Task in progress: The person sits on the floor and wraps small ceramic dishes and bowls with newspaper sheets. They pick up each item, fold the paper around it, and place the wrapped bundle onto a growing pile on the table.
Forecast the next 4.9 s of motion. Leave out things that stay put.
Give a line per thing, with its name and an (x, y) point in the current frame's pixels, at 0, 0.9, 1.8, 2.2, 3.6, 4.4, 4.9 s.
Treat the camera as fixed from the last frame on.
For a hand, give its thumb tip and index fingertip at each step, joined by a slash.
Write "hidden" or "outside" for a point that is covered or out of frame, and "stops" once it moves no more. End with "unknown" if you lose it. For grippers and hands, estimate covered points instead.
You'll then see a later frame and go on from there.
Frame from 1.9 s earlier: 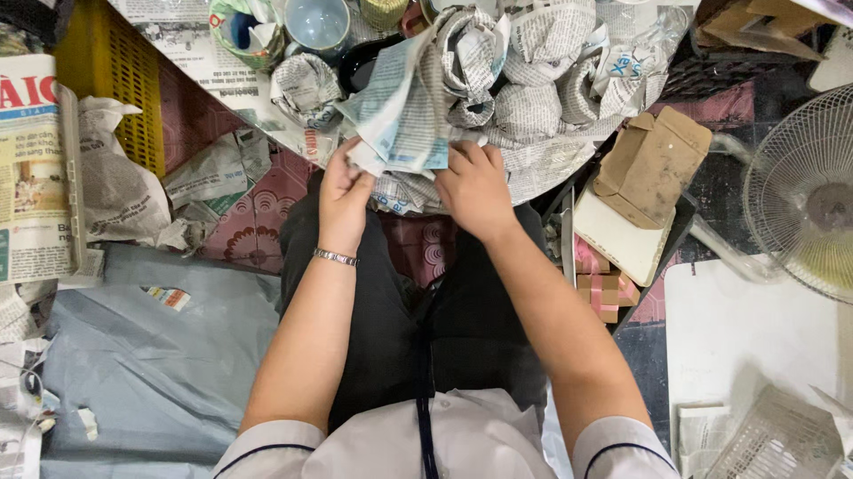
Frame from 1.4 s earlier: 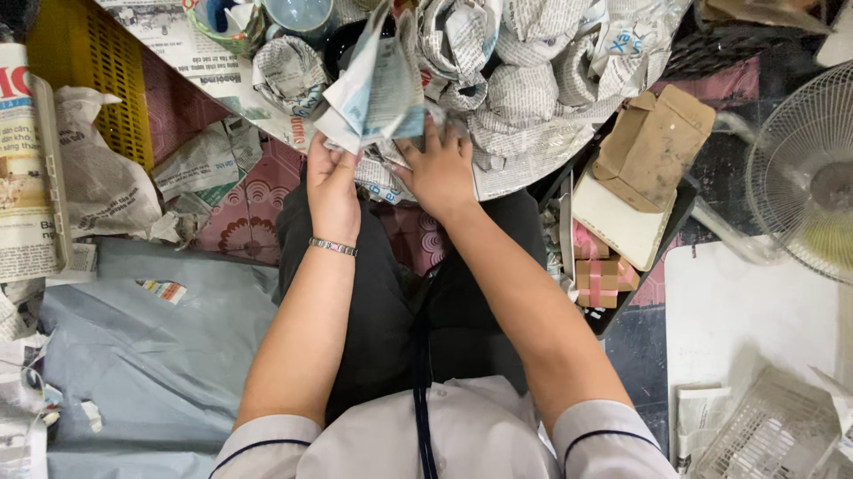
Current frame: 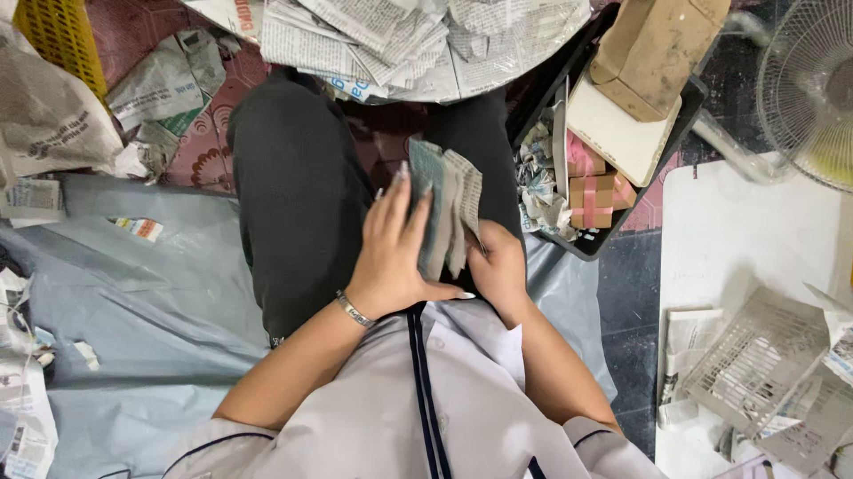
newspaper sheet with red headline and blue panel: (444, 208) (459, 201) (479, 188) (479, 197) (457, 216) (461, 190) (460, 200)
left hand: (456, 287)/(426, 191) (364, 190)/(369, 219) (494, 251)/(509, 206) (498, 273)/(518, 214) (394, 156)/(402, 145) outside outside
right hand: (471, 239)/(470, 237) (522, 226)/(517, 217) (509, 280)/(502, 303) (522, 340)/(513, 329) (468, 231)/(501, 174) (449, 217)/(488, 163) (468, 210)/(485, 176)

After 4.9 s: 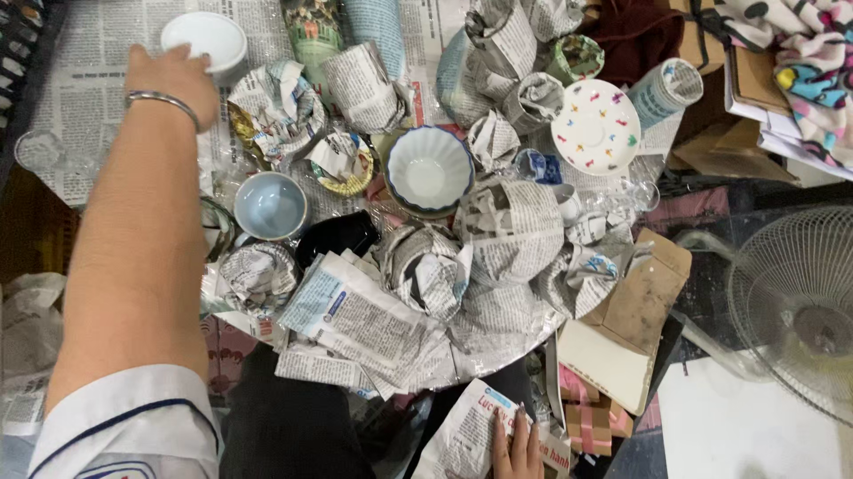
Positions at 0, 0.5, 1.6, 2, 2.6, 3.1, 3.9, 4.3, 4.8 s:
newspaper sheet with red headline and blue panel: (473, 434) (462, 438) (492, 437) (490, 459) (495, 466) (495, 464) (481, 451) (497, 442) (490, 456)
small white ceramic dish: (204, 41) hidden outside outside outside outside (514, 465) hidden hidden
left hand: (197, 99)/(206, 76) (269, 278)/(260, 220) outside outside outside outside outside outside outside
right hand: (481, 443)/(498, 410) (458, 457)/(496, 390) outside/(518, 477) outside/(514, 474) outside/(526, 472) outside/(534, 465) outside outside/(520, 475) outside/(531, 474)

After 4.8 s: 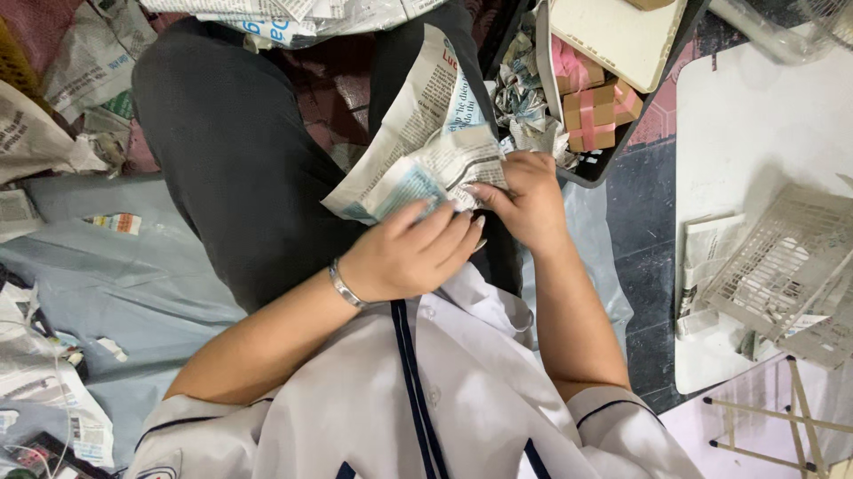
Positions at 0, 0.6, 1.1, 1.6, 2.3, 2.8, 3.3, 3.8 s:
left hand: (472, 238)/(477, 212) (447, 216)/(471, 187) (446, 211)/(460, 190) (439, 213)/(454, 194) (436, 215)/(439, 198) (435, 212)/(449, 191) (436, 212)/(450, 195) (450, 237)/(466, 196)
right hand: (473, 193)/(483, 179) (498, 211)/(497, 176) (499, 233)/(516, 189) (490, 231)/(496, 222) (470, 218)/(469, 179) (472, 234)/(476, 200) (484, 209)/(474, 198) (465, 241)/(461, 228)

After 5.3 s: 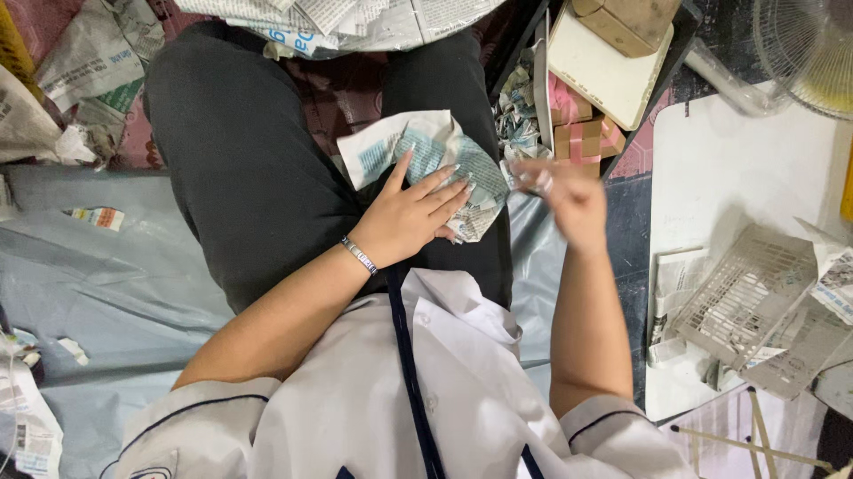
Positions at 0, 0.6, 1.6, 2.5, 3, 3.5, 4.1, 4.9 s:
newspaper sheet with red headline and blue panel: (437, 165) (452, 179) (442, 172) (417, 184) (418, 185) (401, 187) (414, 272) (424, 227)
left hand: (454, 237)/(468, 190) (455, 234)/(469, 191) (455, 232)/(457, 197) (388, 173)/(388, 130) (394, 208)/(398, 148) (347, 180)/(395, 143) (394, 245)/(417, 241) (409, 205)/(414, 184)
right hand: (527, 178)/(516, 161) (458, 164)/(451, 155) (469, 206)/(456, 174) (429, 214)/(413, 176) (437, 211)/(420, 174) (405, 234)/(399, 186) (437, 251)/(430, 216) (448, 199)/(440, 189)

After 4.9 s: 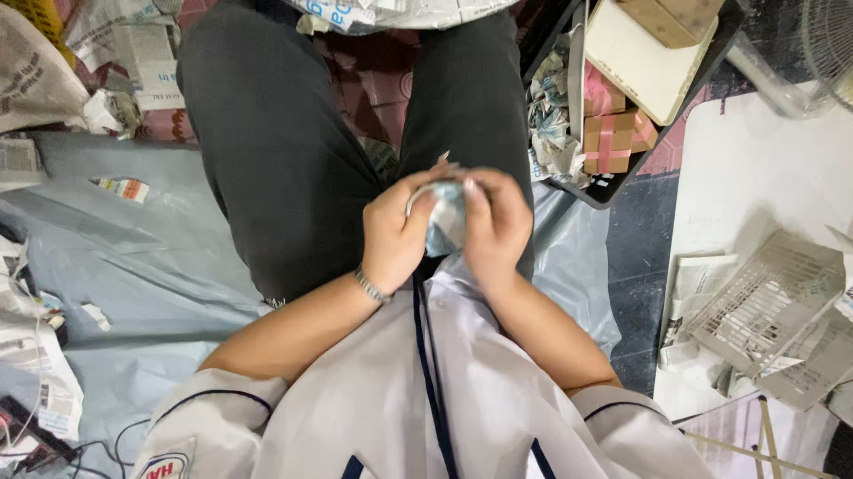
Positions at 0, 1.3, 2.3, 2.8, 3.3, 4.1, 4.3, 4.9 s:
newspaper sheet with red headline and blue panel: (446, 217) (474, 186) (457, 173) outside outside outside outside outside
left hand: (433, 193)/(439, 172) (456, 162)/(467, 151) (420, 125)/(456, 91) (375, 93)/(426, 77) (397, 100)/(444, 94) (410, 105)/(452, 106) (413, 104)/(453, 105) (145, 136)/(164, 127)
right hand: (473, 189)/(465, 179) (515, 154)/(515, 127) (504, 135)/(477, 136) outside outside outside outside outside

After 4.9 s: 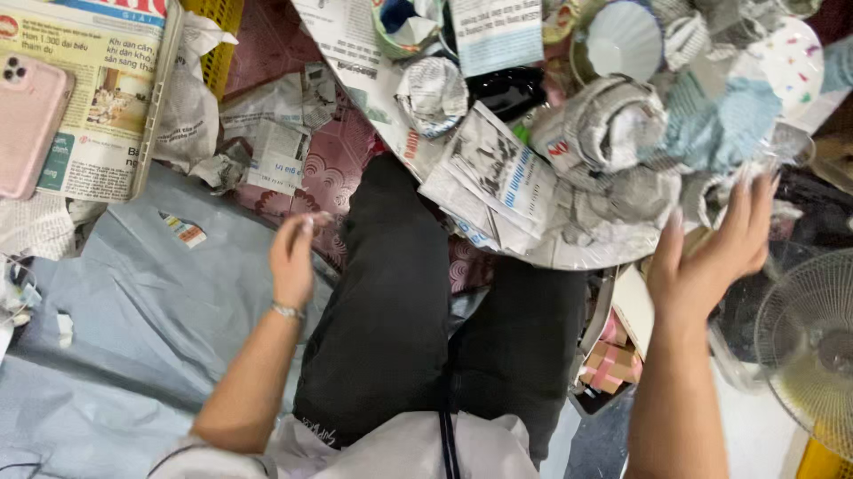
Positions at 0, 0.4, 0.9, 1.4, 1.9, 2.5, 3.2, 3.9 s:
torn black-and-white newspaper sheet: (276, 157) (276, 157) (276, 157) (295, 130) (419, 196) (525, 371) (525, 398) (528, 370)
left hand: (308, 222)/(321, 219) (314, 190)/(296, 169) (316, 193)/(300, 166) (321, 165)/(310, 150) (436, 399)/(471, 357) outside (494, 421)/(511, 378) (499, 350)/(493, 305)
right hand: (675, 220)/(744, 191) (482, 317)/(486, 299) (482, 316)/(492, 317) (498, 303)/(505, 295) (517, 369)/(494, 294) (565, 416)/(575, 391) (591, 403)/(566, 353) (597, 392)/(654, 361)

